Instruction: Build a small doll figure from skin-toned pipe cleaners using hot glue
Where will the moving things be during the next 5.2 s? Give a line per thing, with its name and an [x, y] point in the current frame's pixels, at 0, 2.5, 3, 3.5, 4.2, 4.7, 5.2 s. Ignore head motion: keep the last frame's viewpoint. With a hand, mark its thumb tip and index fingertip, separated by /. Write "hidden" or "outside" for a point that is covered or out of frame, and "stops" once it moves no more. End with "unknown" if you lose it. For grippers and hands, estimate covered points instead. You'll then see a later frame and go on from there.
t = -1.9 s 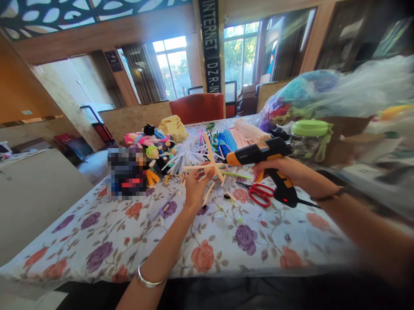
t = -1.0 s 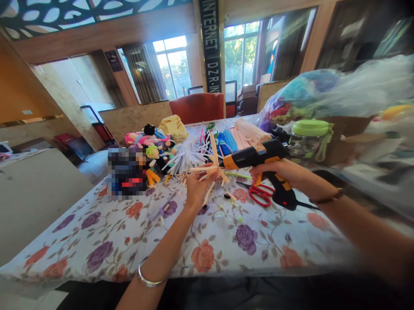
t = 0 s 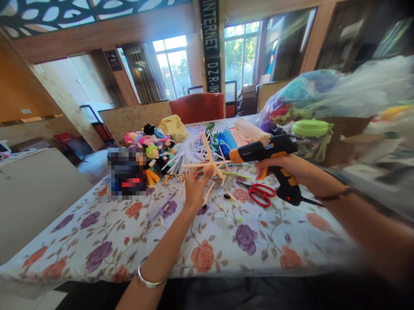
peach pipe cleaner doll figure: [211, 163] [204, 163] [206, 164] [210, 168] [219, 174] [223, 174] [225, 176]
black and orange hot glue gun: [270, 156] [282, 160] [282, 163] stops
left hand: [214, 169]/[210, 163] [206, 165]/[202, 164] [211, 168]/[203, 165] [218, 174]/[204, 166] [224, 180]/[218, 170] [229, 183]/[223, 172] [228, 183]/[226, 172]
right hand: [255, 166]/[259, 170] [263, 160]/[271, 165] unknown

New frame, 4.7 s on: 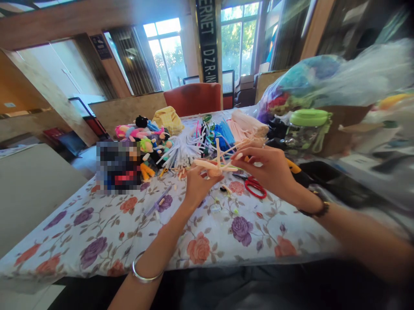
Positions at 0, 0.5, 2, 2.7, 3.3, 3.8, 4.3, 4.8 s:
peach pipe cleaner doll figure: [217, 167] [220, 169] [223, 171] stops
left hand: [224, 176]/[218, 165] [223, 176]/[221, 165] [226, 175]/[223, 168] [226, 176]/[225, 170] stops
right hand: [233, 162]/[233, 164] [237, 156]/[235, 155] [234, 181]/[232, 153] [231, 184]/[236, 159] [230, 181]/[238, 158] [230, 181]/[240, 159] [230, 179]/[240, 157] [232, 176]/[241, 154]

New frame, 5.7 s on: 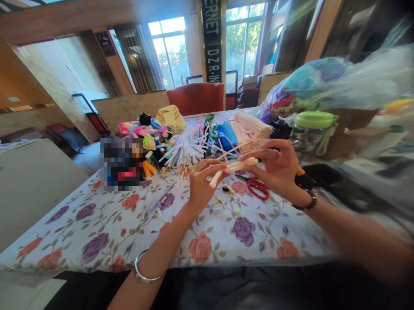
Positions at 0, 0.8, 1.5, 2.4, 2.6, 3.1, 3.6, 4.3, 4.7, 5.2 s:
peach pipe cleaner doll figure: [228, 170] [229, 170] [228, 170] [228, 171] [225, 171] [214, 172] [213, 172] [214, 173] stops
left hand: [230, 174]/[229, 169] [232, 175]/[229, 170] [232, 174]/[229, 173] [231, 173]/[229, 174] [229, 173]/[226, 173] [222, 170]/[217, 169] stops
right hand: [244, 170]/[263, 150] [245, 167]/[266, 146] [243, 172]/[262, 149] [237, 170]/[248, 147] [233, 167]/[242, 146] [215, 154]/[222, 137] [214, 156]/[220, 141] stops

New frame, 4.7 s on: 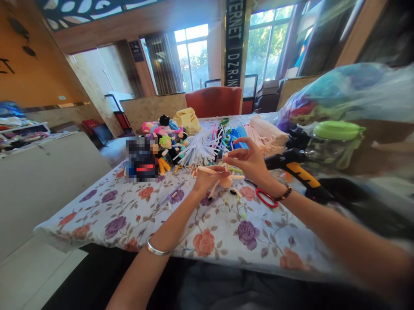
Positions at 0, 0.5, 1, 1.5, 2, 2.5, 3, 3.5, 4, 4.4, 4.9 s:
peach pipe cleaner doll figure: [223, 176] [225, 176] [225, 176] [225, 176] [226, 177] [226, 181] [224, 191] [225, 190] [227, 189] [230, 180] [233, 185]
left hand: [231, 173]/[227, 172] [231, 173]/[226, 173] [231, 173]/[227, 173] [231, 174]/[227, 173] [233, 175]/[229, 173] [225, 178]/[226, 176] [224, 190]/[226, 190] [223, 190]/[226, 188] [226, 188]/[228, 189] [226, 180]/[237, 178] [230, 189]/[235, 191]
right hand: [225, 160]/[235, 145] [224, 161]/[233, 145] [224, 161]/[234, 145] [224, 162]/[233, 146] [224, 160]/[234, 144] [231, 149]/[231, 140] [227, 157]/[218, 165] [230, 159]/[229, 168] [230, 157]/[232, 169] [234, 149]/[233, 159] [234, 150]/[233, 159]

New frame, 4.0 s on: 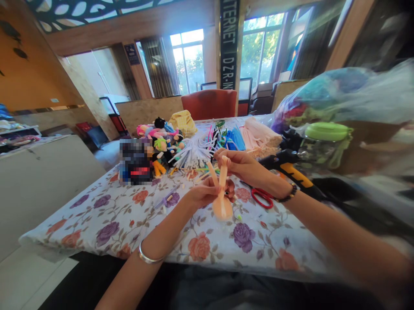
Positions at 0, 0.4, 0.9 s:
peach pipe cleaner doll figure: [221, 191] [224, 182] [226, 188]
left hand: [220, 191]/[222, 192] [220, 182]/[232, 181] [224, 191]/[230, 193]
right hand: [223, 160]/[225, 171] [227, 151]/[227, 161] [226, 152]/[227, 162]

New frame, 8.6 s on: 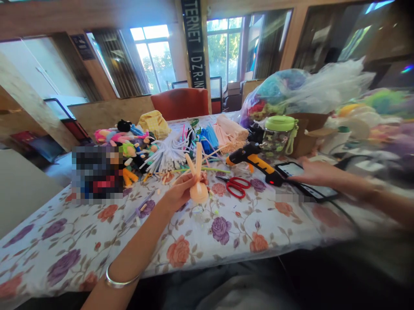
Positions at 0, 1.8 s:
black smartphone: [304, 178] [284, 148]
right hand: [283, 175]/[294, 166] [282, 148]/[291, 134]

